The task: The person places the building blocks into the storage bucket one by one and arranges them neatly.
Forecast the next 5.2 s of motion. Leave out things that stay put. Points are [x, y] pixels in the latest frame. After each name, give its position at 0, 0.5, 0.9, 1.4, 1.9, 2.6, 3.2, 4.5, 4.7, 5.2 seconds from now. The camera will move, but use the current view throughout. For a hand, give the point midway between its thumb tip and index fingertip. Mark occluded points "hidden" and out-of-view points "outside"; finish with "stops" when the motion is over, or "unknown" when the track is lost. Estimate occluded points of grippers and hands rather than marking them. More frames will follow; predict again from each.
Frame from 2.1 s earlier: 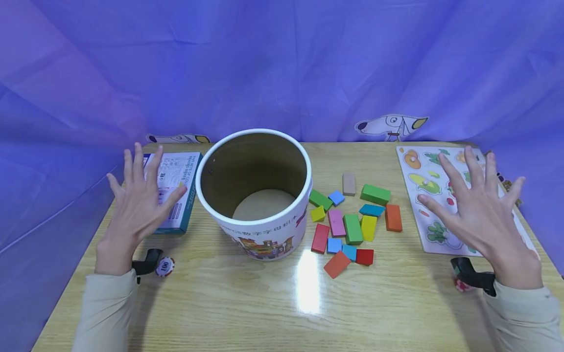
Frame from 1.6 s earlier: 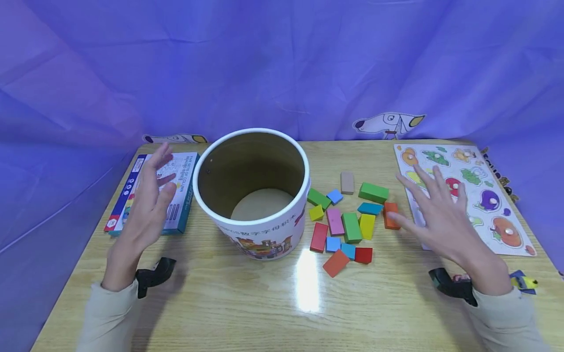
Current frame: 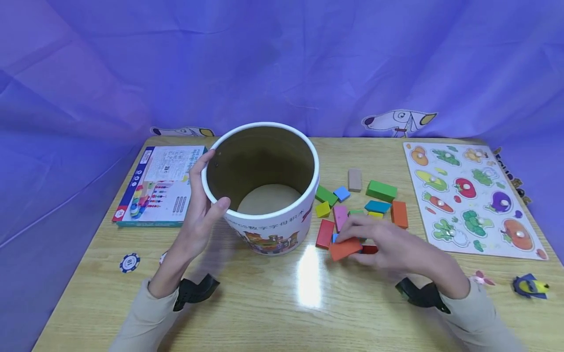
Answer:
orange rectangular block: [345, 248] [350, 160] [283, 156] [280, 203] stops
green rectangular block: [357, 212] [357, 212] [357, 212] [357, 212] [357, 212] [358, 224] [358, 224] [275, 162] [273, 162] [267, 191]
right hand: [341, 253] [348, 169] [280, 161] [269, 169] [334, 187] [354, 227] [352, 225] [271, 165] [266, 164] [266, 164]

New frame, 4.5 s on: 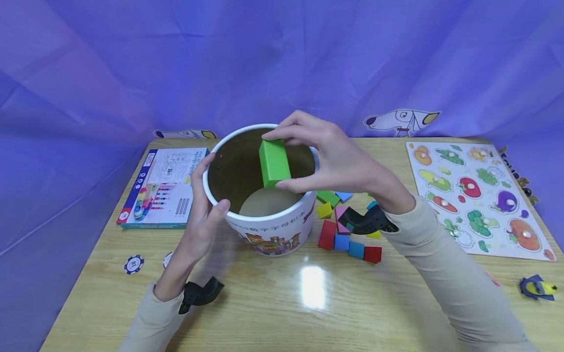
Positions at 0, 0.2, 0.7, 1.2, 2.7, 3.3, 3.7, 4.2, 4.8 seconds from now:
green rectangular block: [274, 163] [272, 163] [266, 193] stops
yellow triangular block: [375, 235] [375, 235] [375, 235] [375, 235] [361, 223] [366, 198] [323, 153] [267, 160] hidden
right hand: [271, 166] [267, 166] [266, 166] [341, 180] [358, 224] [366, 202] [328, 159] [265, 163] [312, 157]

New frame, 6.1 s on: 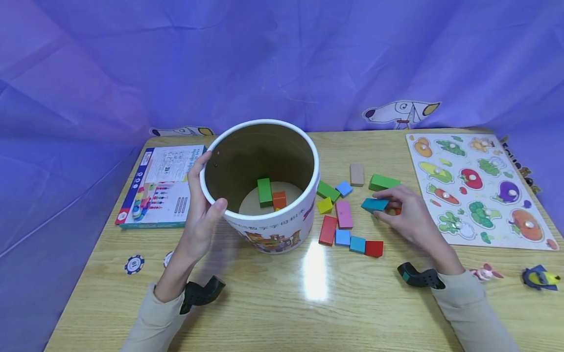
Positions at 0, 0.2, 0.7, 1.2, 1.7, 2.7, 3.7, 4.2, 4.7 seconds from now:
teal triangular block: [375, 204] [374, 206] [373, 178] [294, 132] [265, 145] [262, 212] stops
short red block: [374, 248] [374, 248] [374, 248] [374, 248] [374, 248] [374, 248] [375, 248] [386, 217] [309, 157]
right hand: [372, 206] [371, 208] [369, 180] [293, 139] [264, 150] [370, 213] [371, 250] [383, 221] [310, 164]

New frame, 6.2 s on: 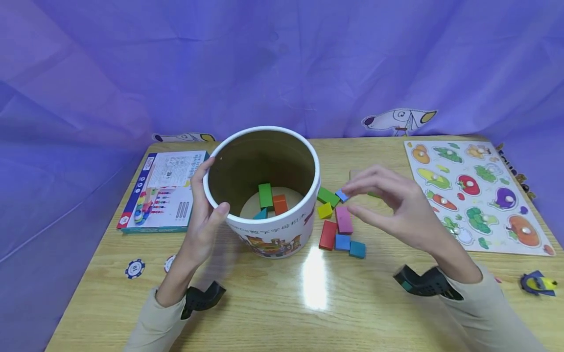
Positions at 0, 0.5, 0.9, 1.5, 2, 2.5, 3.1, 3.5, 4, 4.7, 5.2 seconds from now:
teal square block: [358, 249] [358, 249] [358, 249] [365, 252] [371, 200] [294, 161] [269, 161] hidden hidden hidden hidden
right hand: [345, 204] [361, 245] [352, 249] [357, 253] [365, 203] [291, 164] [263, 164] [281, 168] [351, 207] [343, 242] [338, 251]

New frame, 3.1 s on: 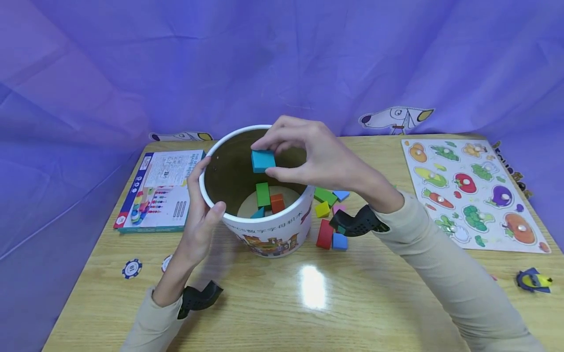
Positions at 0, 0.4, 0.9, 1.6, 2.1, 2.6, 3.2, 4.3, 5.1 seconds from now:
light blue square block: [340, 242] [340, 242] [340, 242] [339, 241] [339, 248] [346, 237] [303, 160] hidden [268, 212]
right hand: [259, 164] [277, 168] [347, 206] [340, 241] [335, 249] [343, 239] [301, 164] [283, 167] [341, 211]

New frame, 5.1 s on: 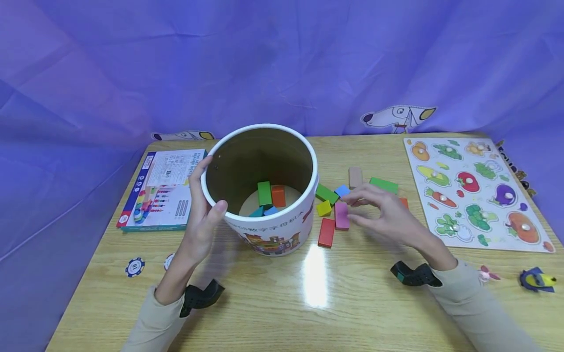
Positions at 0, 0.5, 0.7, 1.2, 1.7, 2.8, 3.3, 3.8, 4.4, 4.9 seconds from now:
long red rectangular block: [326, 233] [326, 233] [324, 235] [322, 240] [323, 249] [276, 153] [262, 160] hidden hidden hidden
right hand: [343, 210] [321, 231] [318, 234] [318, 239] [319, 250] [274, 157] [259, 164] [294, 161] [352, 196] [341, 214]

